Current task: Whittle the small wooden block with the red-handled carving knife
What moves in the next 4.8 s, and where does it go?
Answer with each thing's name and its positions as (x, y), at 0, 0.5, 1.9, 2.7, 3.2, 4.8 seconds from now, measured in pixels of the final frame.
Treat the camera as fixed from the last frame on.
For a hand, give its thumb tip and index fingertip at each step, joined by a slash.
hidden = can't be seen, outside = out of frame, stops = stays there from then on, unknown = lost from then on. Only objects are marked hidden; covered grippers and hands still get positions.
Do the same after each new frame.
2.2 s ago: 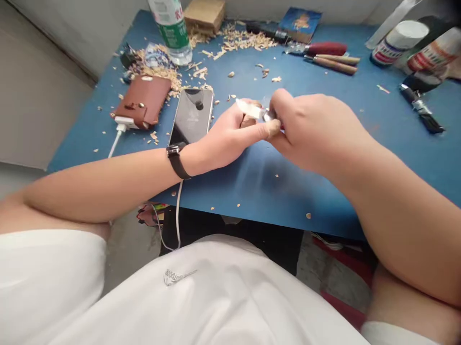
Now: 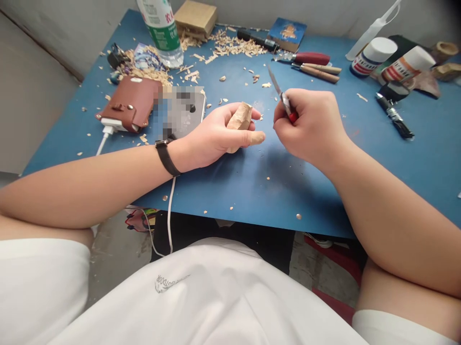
small wooden block: (239, 123) (245, 126) (246, 137) (245, 135) (246, 129) hidden
red-handled carving knife: (285, 100) (273, 111) (264, 132) (260, 123) (266, 110) (259, 116)
left hand: (273, 143)/(254, 121) (285, 154)/(252, 131) (279, 170)/(262, 131) (297, 175)/(260, 138) (291, 157)/(258, 133) unknown
right hand: (278, 120)/(267, 127) (265, 136)/(251, 131) (245, 157)/(265, 125) (239, 152)/(267, 125) (251, 145)/(271, 125) (248, 144)/(268, 128)

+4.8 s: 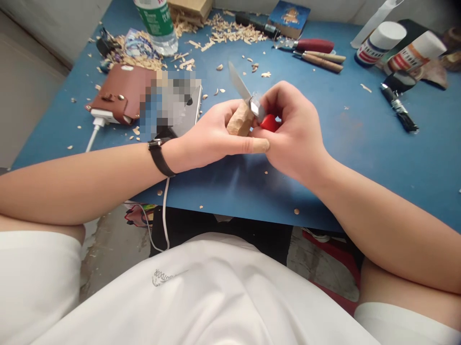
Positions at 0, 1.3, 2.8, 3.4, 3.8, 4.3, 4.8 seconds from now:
small wooden block: hidden (237, 135) (239, 127) stops
red-handled carving knife: (256, 106) (259, 121) (253, 122) (254, 121) (255, 121) (252, 119) (252, 118)
right hand: (245, 137)/(265, 119) (257, 135)/(267, 131) (278, 134)/(266, 136) unknown

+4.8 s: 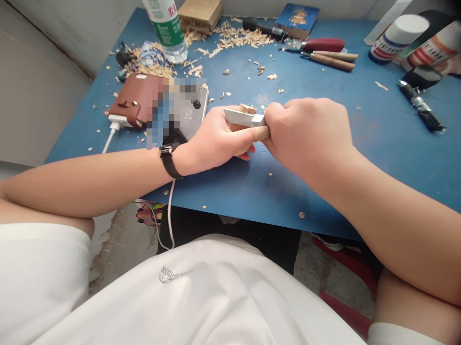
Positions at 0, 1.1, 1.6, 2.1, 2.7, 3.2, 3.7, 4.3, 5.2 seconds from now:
small wooden block: (241, 127) (243, 124) (242, 122) (243, 125) (242, 113) (242, 121) (236, 115) (240, 132) (239, 126)
red-handled carving knife: (258, 120) hidden (265, 117) (262, 118) (269, 105) (262, 114) (264, 119) (266, 125) (265, 124)
left hand: (294, 131)/(254, 132) (301, 114)/(248, 134) (289, 127)/(255, 123) (294, 121)/(248, 132) (300, 103)/(249, 122) (294, 121)/(251, 129) (285, 119)/(252, 116) (275, 140)/(245, 132) (274, 133)/(243, 133)

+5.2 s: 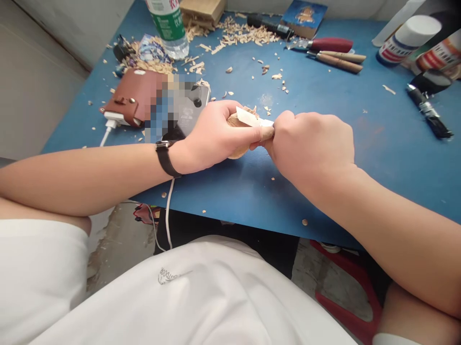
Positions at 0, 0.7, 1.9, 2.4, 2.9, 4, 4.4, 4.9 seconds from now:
red-handled carving knife: (267, 126) (265, 125) (284, 108) (268, 138) (268, 125) (272, 123) (279, 122) (270, 140)
left hand: (278, 136)/(246, 135) (274, 137)/(244, 138) (294, 127)/(243, 120) (303, 157)/(254, 139) (279, 138)/(248, 139) (311, 133)/(249, 135) (289, 150)/(250, 122) (289, 164)/(249, 138)
right hand: (275, 135)/(277, 143) (260, 141)/(273, 137) (260, 130)/(283, 124) (266, 147)/(272, 149) (265, 135)/(274, 141) (273, 135)/(280, 143) (279, 143)/(279, 133) (275, 147)/(275, 146)

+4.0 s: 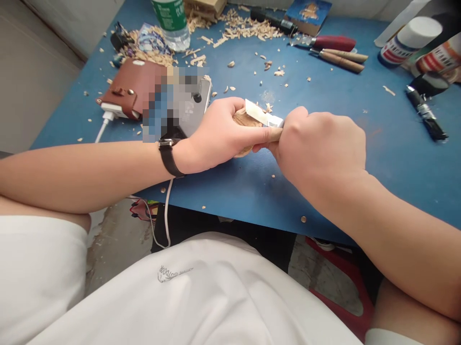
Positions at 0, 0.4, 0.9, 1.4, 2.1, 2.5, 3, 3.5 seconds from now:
red-handled carving knife: (274, 121) (280, 119) (271, 138) (267, 129) (282, 113) (275, 134) (268, 136) (271, 120)
left hand: (314, 131)/(251, 131) (291, 148)/(252, 119) (290, 161)/(251, 135) (278, 149)/(248, 132) (298, 137)/(242, 126) (294, 154)/(255, 115) (287, 142)/(257, 122) (286, 130)/(244, 119)
right hand: (274, 132)/(281, 141) (280, 141)/(280, 131) (276, 145)/(276, 144) (273, 139)/(275, 140) (272, 132)/(282, 126) (272, 142)/(273, 145) (278, 143)/(279, 145) (283, 136)/(276, 144)

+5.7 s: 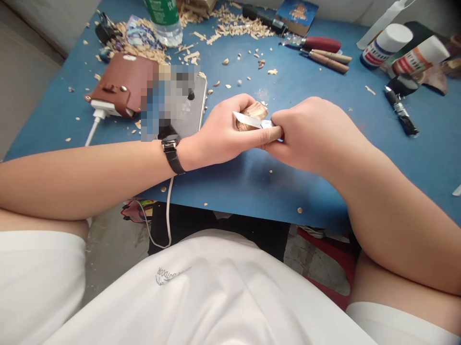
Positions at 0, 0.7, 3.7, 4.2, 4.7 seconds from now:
small wooden block: (251, 116) (244, 112) (246, 106) (250, 112) (251, 111)
red-handled carving knife: (267, 125) (276, 113) (273, 106) (265, 117) (270, 105)
left hand: (302, 135)/(250, 124) (297, 123)/(244, 119) (293, 127)/(244, 113) (288, 127)/(242, 129) unknown
right hand: (265, 140)/(274, 145) (267, 130)/(278, 134) (273, 120)/(276, 129) (265, 132)/(271, 139) (265, 120)/(274, 121)

